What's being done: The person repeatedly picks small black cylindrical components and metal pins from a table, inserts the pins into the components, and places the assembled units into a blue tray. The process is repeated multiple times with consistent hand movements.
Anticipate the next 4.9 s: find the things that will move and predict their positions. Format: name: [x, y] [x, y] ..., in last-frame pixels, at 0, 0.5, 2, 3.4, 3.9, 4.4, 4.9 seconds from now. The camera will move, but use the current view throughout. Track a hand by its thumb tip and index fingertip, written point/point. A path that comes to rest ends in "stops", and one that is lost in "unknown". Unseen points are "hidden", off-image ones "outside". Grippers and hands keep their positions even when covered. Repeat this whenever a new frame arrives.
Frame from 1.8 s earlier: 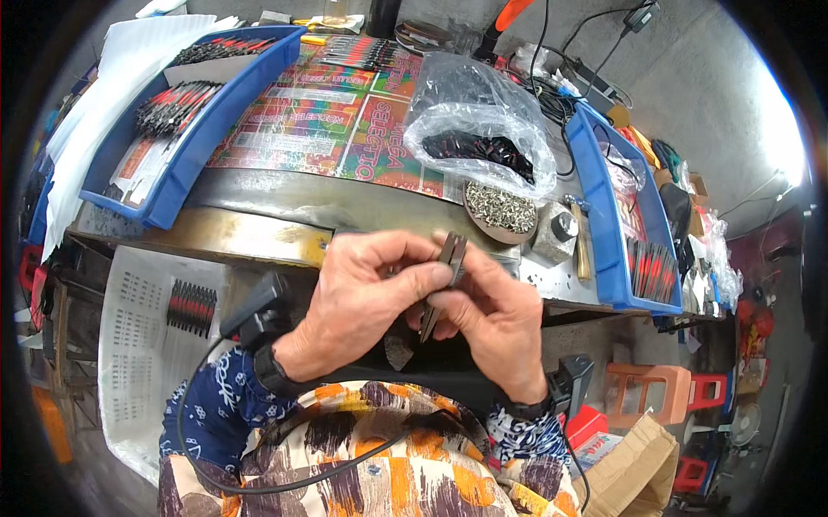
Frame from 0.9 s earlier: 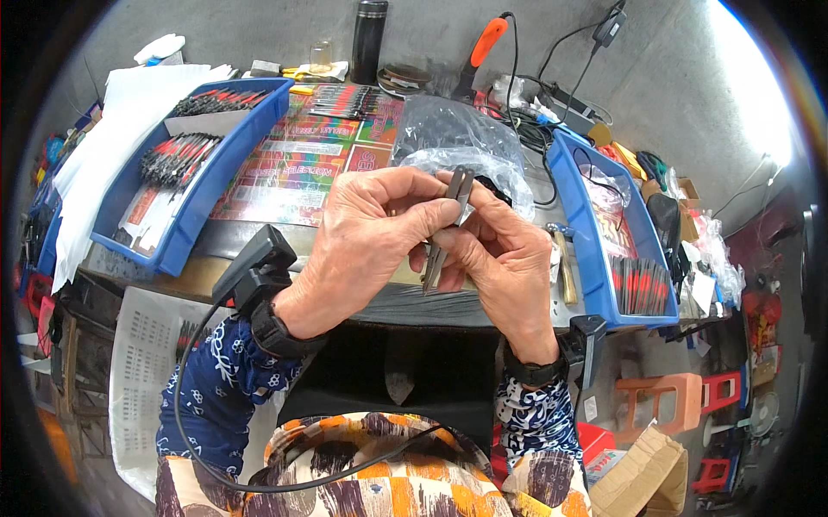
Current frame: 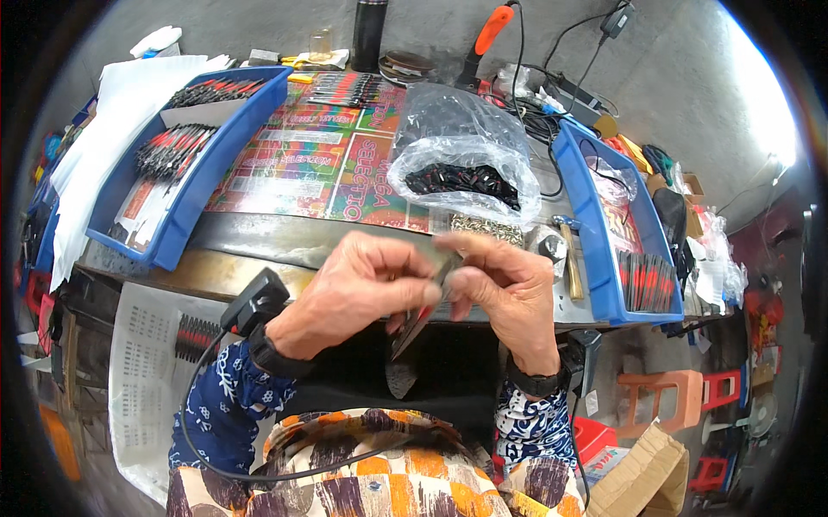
black and red metal blade pair: [424, 305] [426, 297] [373, 291] [403, 349] [405, 364] [395, 371] [389, 381]
small black cylindrical component: hidden hidden hidden [440, 335] [430, 351] [414, 367] [408, 378]
left hand: [438, 292]/[439, 293] [431, 313]/[428, 292] [383, 298]/[383, 278] [400, 359]/[406, 340] [397, 370]/[405, 351] [392, 379]/[395, 360] [389, 388]/[390, 372]
right hand: [446, 276]/[439, 242] [441, 290]/[438, 278] [491, 174]/[491, 173] [439, 341]/[436, 322] [426, 361]/[422, 342] [410, 376]/[404, 356] [406, 384]/[404, 369]

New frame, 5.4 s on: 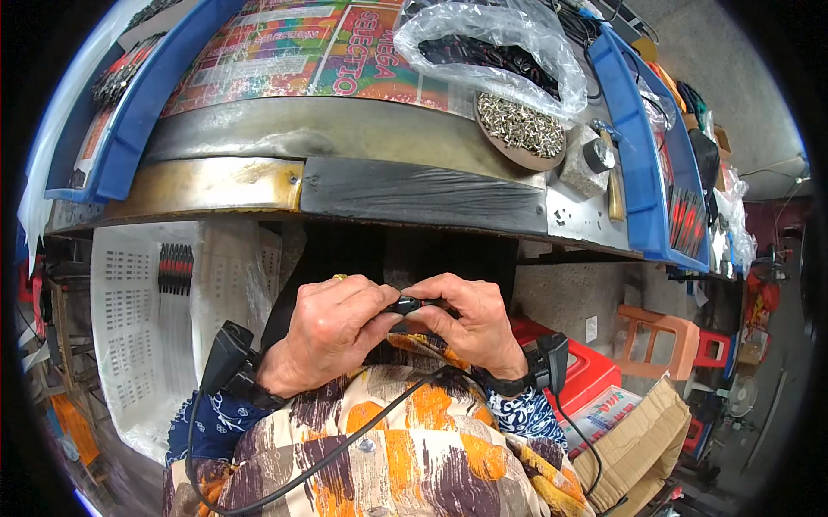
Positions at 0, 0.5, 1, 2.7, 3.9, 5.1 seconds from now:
black and red metal blade pair: [391, 308] [396, 305] [398, 295] [372, 248] [415, 276] [415, 279]
small black cylindrical component: [413, 304] [417, 303] [419, 293] [414, 235] hidden [423, 274]
left hand: [389, 317]/[393, 297] [392, 312]/[397, 293] [400, 303]/[401, 284] [388, 255]/[388, 232] [407, 289]/[412, 265] [405, 291]/[410, 266]
right hand: [411, 312]/[407, 291] [417, 311]/[413, 288] [422, 300]/[413, 278] [519, 174]/[528, 155] [432, 265]/[441, 252] [438, 285]/[439, 264]

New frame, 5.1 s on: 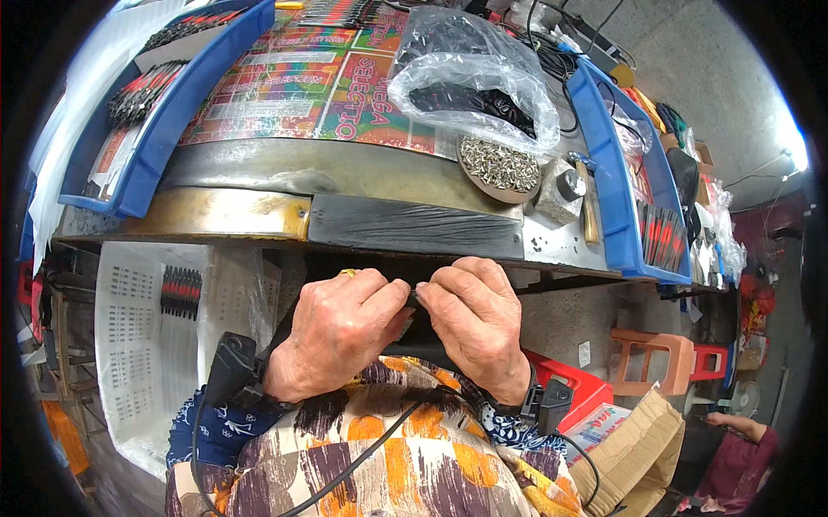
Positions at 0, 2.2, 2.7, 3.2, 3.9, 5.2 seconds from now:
black and red metal blade pair: [408, 301] [412, 297] [417, 298] [422, 269] [392, 256] [410, 288]
small black cylindrical component: [414, 297] [420, 293] [428, 281] [439, 266] [415, 252] [425, 285]
left hand: [398, 312]/[402, 289] [398, 305]/[407, 287] [401, 306]/[408, 289] [413, 282]/[417, 261] [390, 269]/[391, 248] [406, 300]/[405, 279]
right hand: [427, 307]/[428, 287] [424, 287]/[422, 283] [425, 286]/[424, 286] [469, 249]/[466, 239] [493, 209]/[504, 190] [431, 296]/[441, 284]

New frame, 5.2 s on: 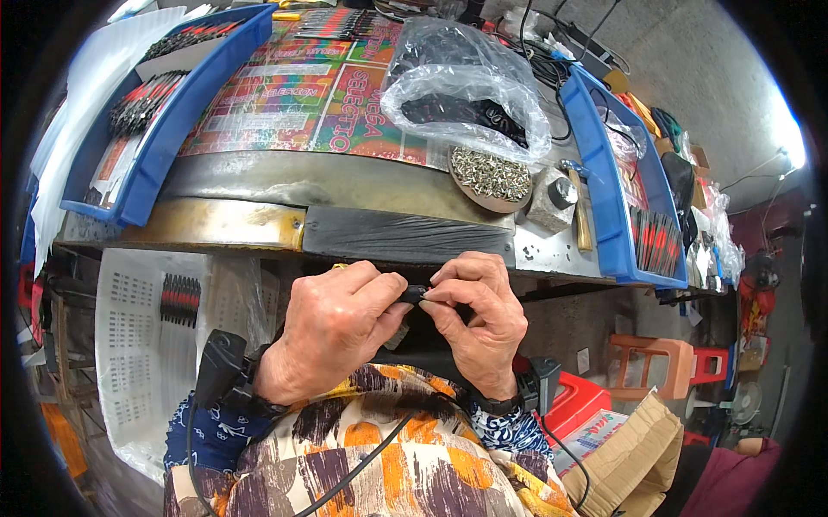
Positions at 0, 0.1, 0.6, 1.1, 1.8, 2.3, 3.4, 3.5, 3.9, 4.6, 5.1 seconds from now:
black and red metal blade pair: [402, 297] [402, 298] [407, 291] [408, 293] [408, 298] [409, 298] [408, 295] [409, 294] [397, 297] [380, 221] [304, 60]
small black cylindrical component: [417, 293] [416, 294] [416, 287] [425, 288] [414, 293] [414, 296] hidden hidden [418, 293] [406, 218] [319, 54]
left hand: [399, 309]/[397, 288] [398, 309]/[397, 288] [396, 303]/[397, 285] [397, 305]/[401, 284] [397, 305]/[403, 285] [400, 309]/[404, 289] [399, 303]/[403, 288] [398, 301]/[403, 285] [399, 303]/[404, 285] [378, 232]/[377, 209] [294, 65]/[304, 55]
right hand: [423, 304]/[432, 292] [423, 304]/[432, 292] [419, 297]/[430, 291] [416, 300]/[421, 269] [420, 287]/[416, 281] [421, 290]/[416, 286] [419, 281]/[414, 285] [420, 281]/[413, 282] [431, 287]/[417, 282] [462, 254]/[460, 233] [469, 249]/[471, 239]

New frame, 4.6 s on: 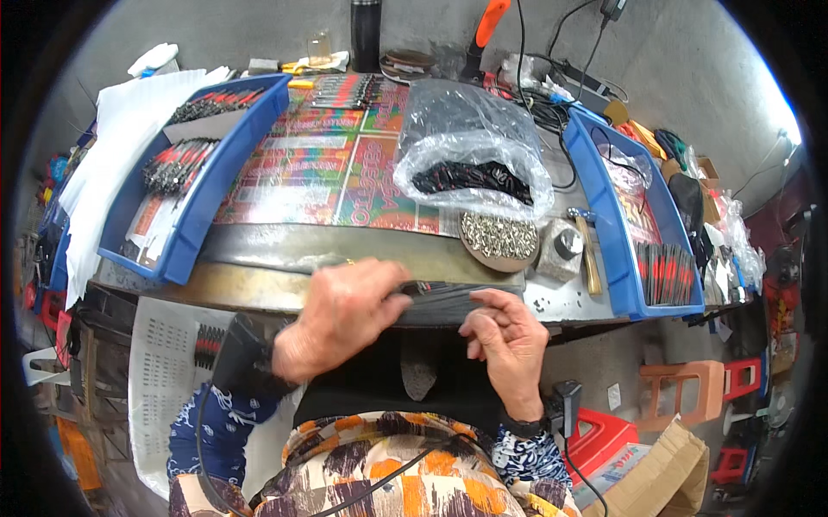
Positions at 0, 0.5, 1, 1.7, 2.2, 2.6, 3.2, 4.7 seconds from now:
black and red metal blade pair: [399, 288] [320, 135] [338, 115] [347, 115] [335, 110] stops
small black cylindrical component: [422, 286] [334, 129] [352, 113] stops
left hand: [398, 297]/[396, 277] [313, 136]/[321, 126] [333, 121]/[339, 110] [338, 112]/[346, 109] [318, 105]/[320, 100] [203, 141]/[203, 143] [185, 187]/[187, 185] [242, 169]/[243, 169]
right hand: [474, 313]/[472, 294] [483, 307]/[484, 297] [477, 317]/[482, 306] [477, 316]/[483, 307] [492, 308]/[492, 303] [491, 306]/[491, 302] [483, 312]/[486, 309] [662, 258]/[669, 240]

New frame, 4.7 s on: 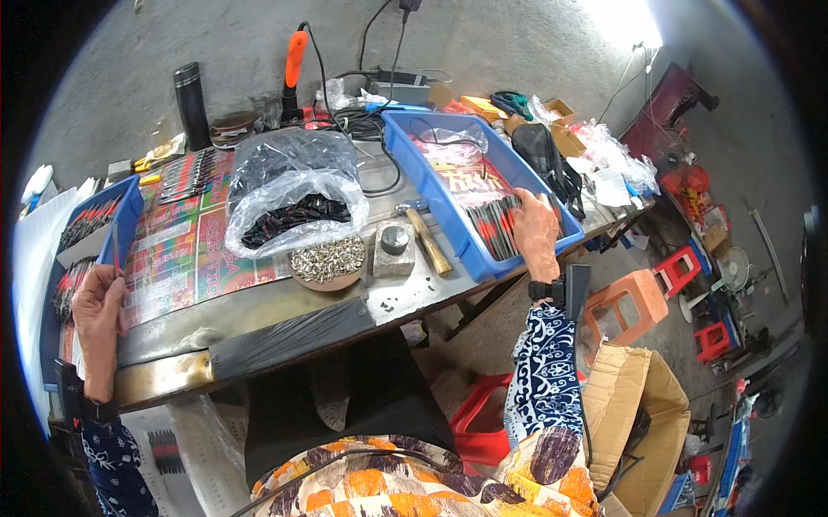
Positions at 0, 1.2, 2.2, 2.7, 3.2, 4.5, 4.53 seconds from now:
black and red metal blade: [116, 253] [173, 312] [280, 383] [286, 389] [293, 395] [302, 395] [302, 395]
black and red metal blade: hidden [516, 208] [312, 381] [303, 389] [300, 395] [307, 396] [307, 396]
left hand: [118, 280]/[119, 279] [179, 330]/[178, 325] [284, 388]/[283, 367] [283, 388]/[288, 378] [292, 393]/[295, 386] [294, 386]/[298, 387] [294, 385]/[299, 387]
right hand: [515, 209]/[518, 190] [501, 201]/[515, 204] [303, 395]/[293, 356] [297, 408]/[285, 357] [300, 409]/[285, 362] stops

